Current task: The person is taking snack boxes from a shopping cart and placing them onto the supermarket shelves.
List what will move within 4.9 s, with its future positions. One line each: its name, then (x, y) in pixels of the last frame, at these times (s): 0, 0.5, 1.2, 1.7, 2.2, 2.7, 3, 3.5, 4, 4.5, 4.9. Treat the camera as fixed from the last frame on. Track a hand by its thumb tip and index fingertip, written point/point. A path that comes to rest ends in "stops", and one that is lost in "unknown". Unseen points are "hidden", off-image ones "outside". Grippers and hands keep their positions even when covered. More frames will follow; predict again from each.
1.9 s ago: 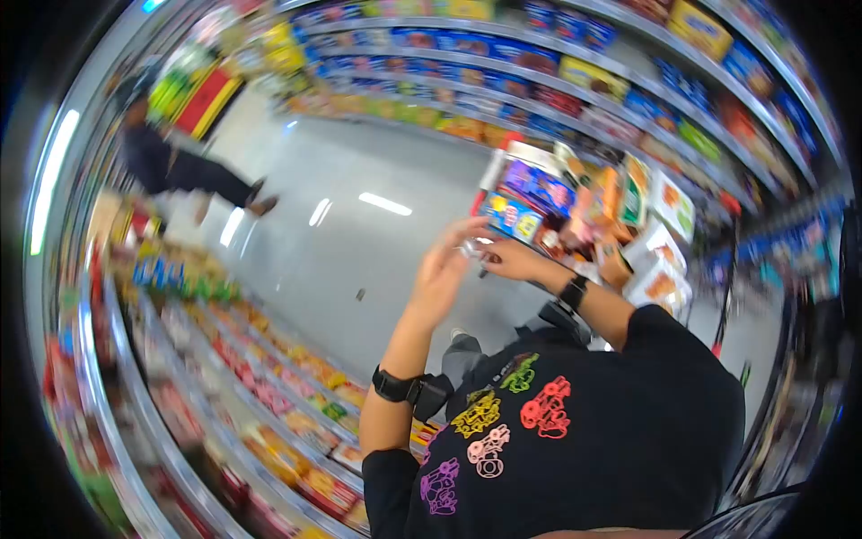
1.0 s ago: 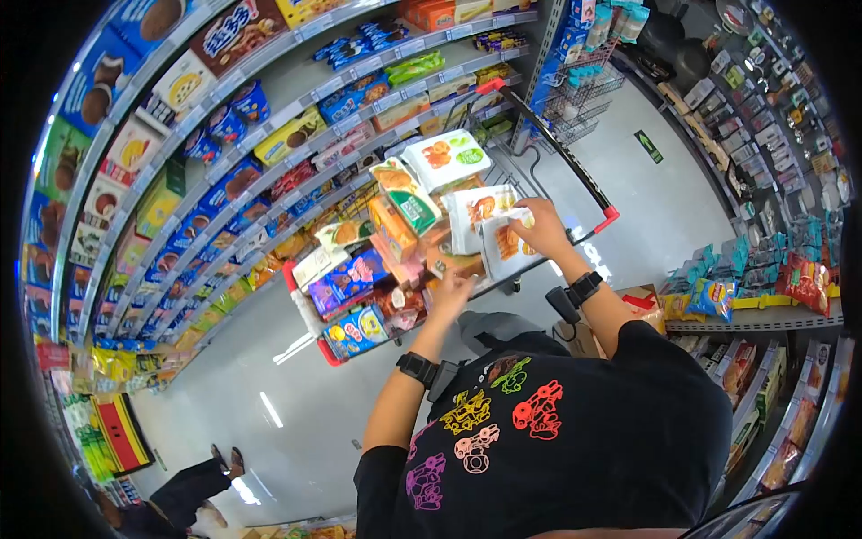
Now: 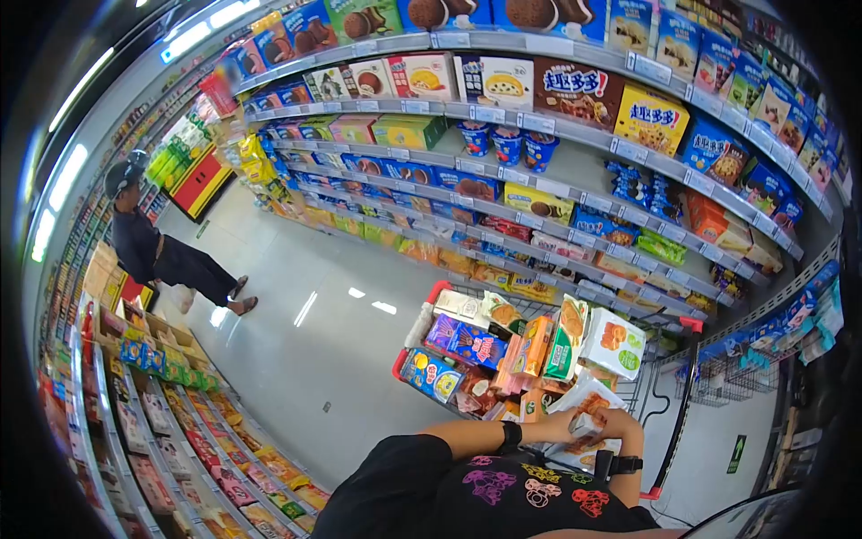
white cookie pack with orange label: (590, 418) (521, 440) (247, 470) (237, 461) (258, 477) (259, 528) (272, 538) outside (275, 531) (289, 524) outside
left hand: (578, 444)/(581, 411) (513, 456)/(523, 420) (276, 491)/(258, 468) (255, 497)/(248, 482) (275, 515)/(267, 501) outside outside outside outside outside outside
right hand: (591, 446)/(600, 422) (538, 456)/(557, 427) (258, 447)/(261, 439) (244, 438)/(245, 438) (263, 449)/(263, 451) (214, 404)/(202, 367) (222, 480)/(202, 462) (240, 517)/(236, 515) (226, 336)/(239, 302) (216, 352)/(218, 327) (241, 494)/(241, 503)

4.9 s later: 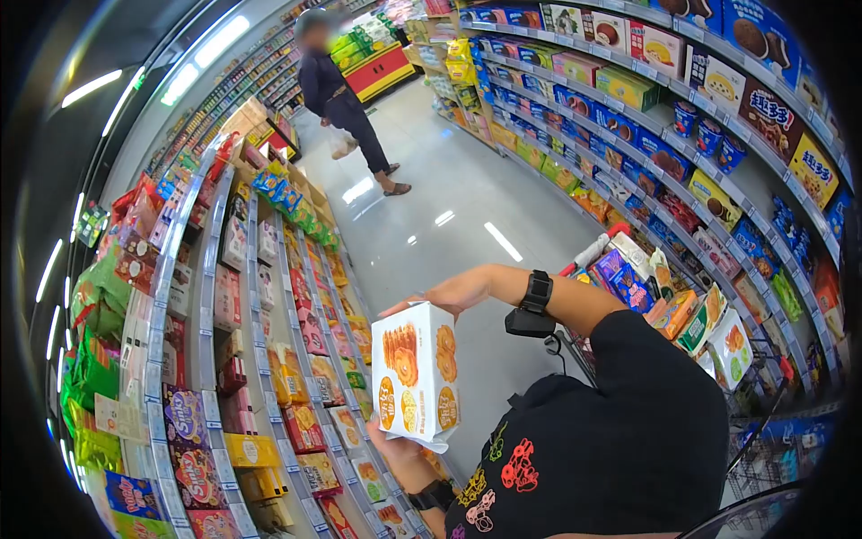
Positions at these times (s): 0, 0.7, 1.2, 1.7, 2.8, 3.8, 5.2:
white cookie pack with orange label: (415, 373) (430, 371) (439, 364) (392, 374) (376, 403) (385, 362) outside
left hand: (371, 417)/(388, 387) (384, 412)/(405, 385) (387, 405)/(410, 383) (332, 427)/(355, 399) (347, 438)/(362, 414) (399, 426)/(395, 423) outside
right hand: (411, 295)/(387, 314) (434, 295)/(411, 323) (449, 294)/(424, 316) (417, 301)/(394, 325) (409, 401)/(363, 354) (400, 323)/(409, 319) (387, 523)/(361, 504)

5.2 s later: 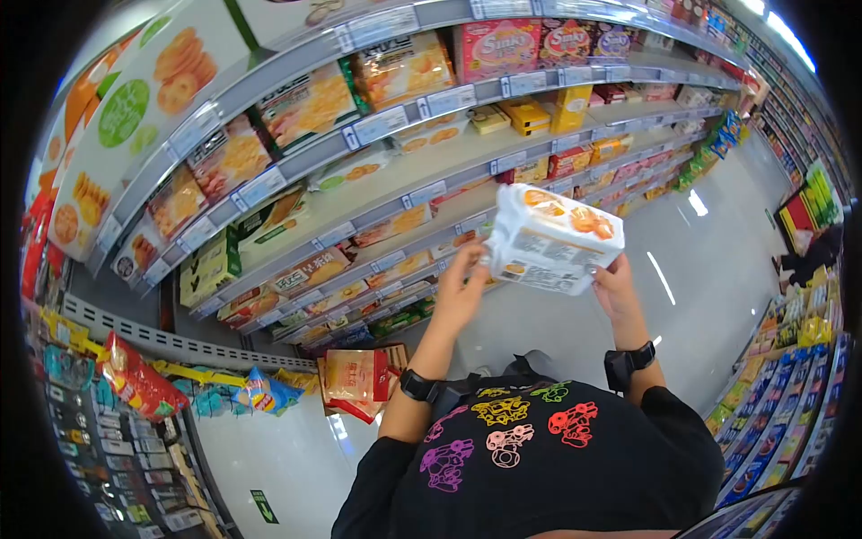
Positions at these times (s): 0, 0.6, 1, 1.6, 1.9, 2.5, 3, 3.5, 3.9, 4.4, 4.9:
white cookie pack with orange label: (555, 240) (481, 216) (463, 148) (470, 140) (477, 135) hidden hidden hidden hidden hidden hidden
left hand: (485, 264)/(485, 253) (429, 248)/(427, 226) (427, 177)/(410, 160) (436, 174)/(417, 135) (442, 162)/(430, 142) unknown
right hand: (593, 267)/(600, 238) (519, 232)/(531, 194) (519, 145)/(504, 132) (497, 142)/(497, 117) (504, 128)/(501, 106) (461, 117)/(461, 106) (454, 121)/(460, 105) (459, 128)/(459, 118) (453, 132)/(455, 113) (452, 129)/(454, 109) (450, 123)/(452, 107)

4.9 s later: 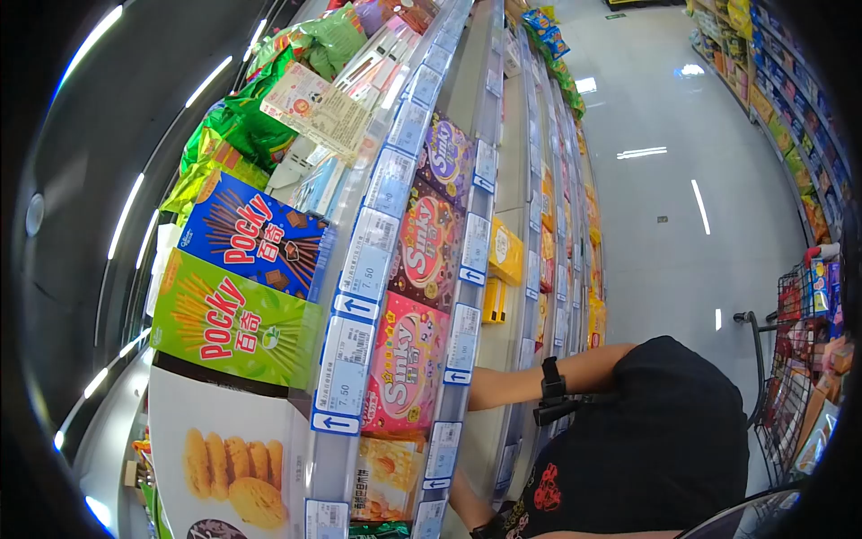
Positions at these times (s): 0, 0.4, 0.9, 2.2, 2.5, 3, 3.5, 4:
right hand: (448, 408)/(431, 395) (476, 414)/(464, 393) outside unknown

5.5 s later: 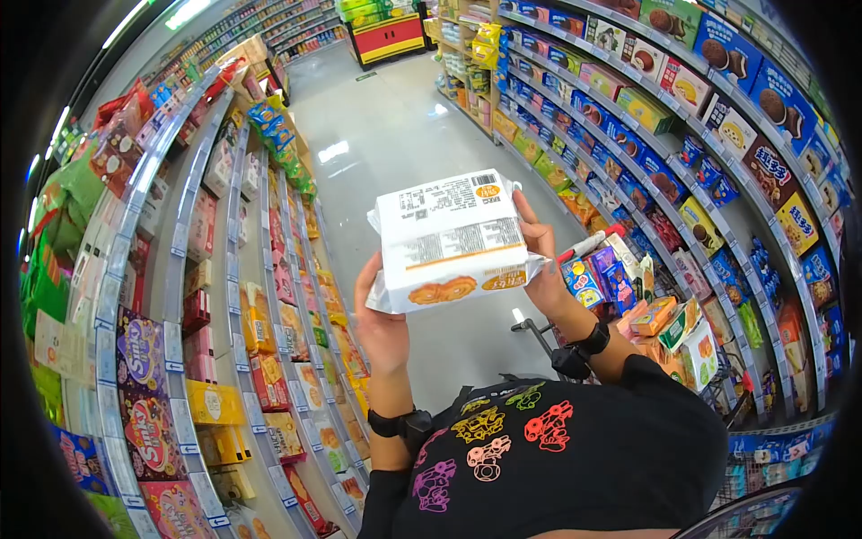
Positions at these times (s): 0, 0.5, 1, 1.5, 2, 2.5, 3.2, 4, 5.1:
white cookie pack with orange label: (451, 240) (459, 217) (476, 214) (467, 269) (455, 266) (457, 253) (438, 290) (361, 511) hidden
left hand: (357, 308)/(369, 259) (388, 278)/(388, 244) (410, 274)/(403, 244) (368, 275)/(407, 242) (368, 280)/(400, 236) (380, 255)/(410, 221) (376, 317)/(395, 280) outside outside
right hand: (546, 260)/(517, 219) (542, 240)/(518, 207) (555, 247)/(532, 203) (539, 305)/(515, 304) (530, 276)/(516, 234) (532, 303)/(509, 230) (508, 293)/(480, 275) (384, 485)/(366, 475) (247, 521)/(245, 522)

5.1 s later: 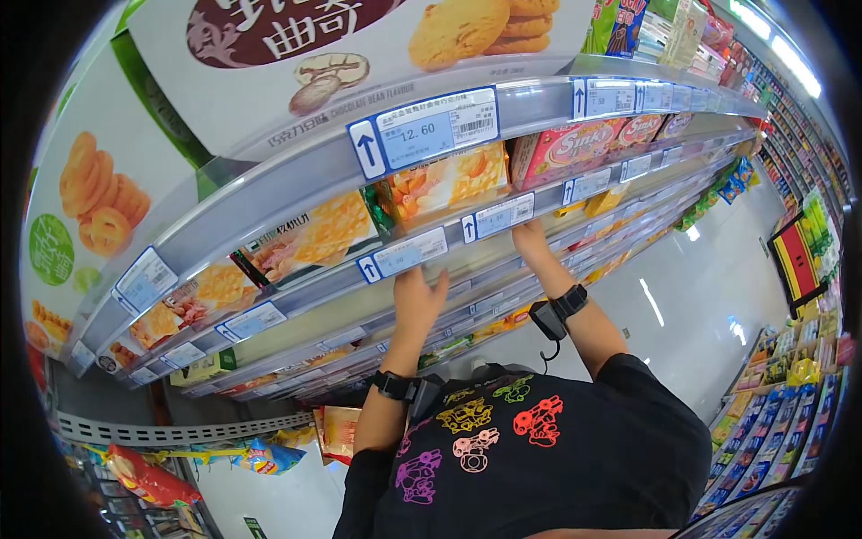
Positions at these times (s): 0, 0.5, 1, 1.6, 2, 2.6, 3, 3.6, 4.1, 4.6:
white cookie pack with orange label: hidden hidden (492, 274) (510, 352) (550, 396) (523, 339) (499, 255) (479, 254) (463, 254) hidden
left hand: (445, 271)/(422, 247) (442, 269)/(418, 247) (457, 304)/(427, 262) (461, 396)/(450, 350) (495, 419)/(503, 375) (483, 368)/(479, 318) (451, 292)/(434, 259) (444, 252)/(424, 244) (426, 366)/(394, 348) outside
right hand: (510, 210)/(502, 205) (504, 231)/(503, 212) (517, 280)/(528, 230) (561, 372)/(586, 317) (537, 431)/(534, 397) (561, 343)/(582, 316) (532, 245)/(535, 217) (496, 225)/(495, 208) (493, 269)/(516, 235) outside

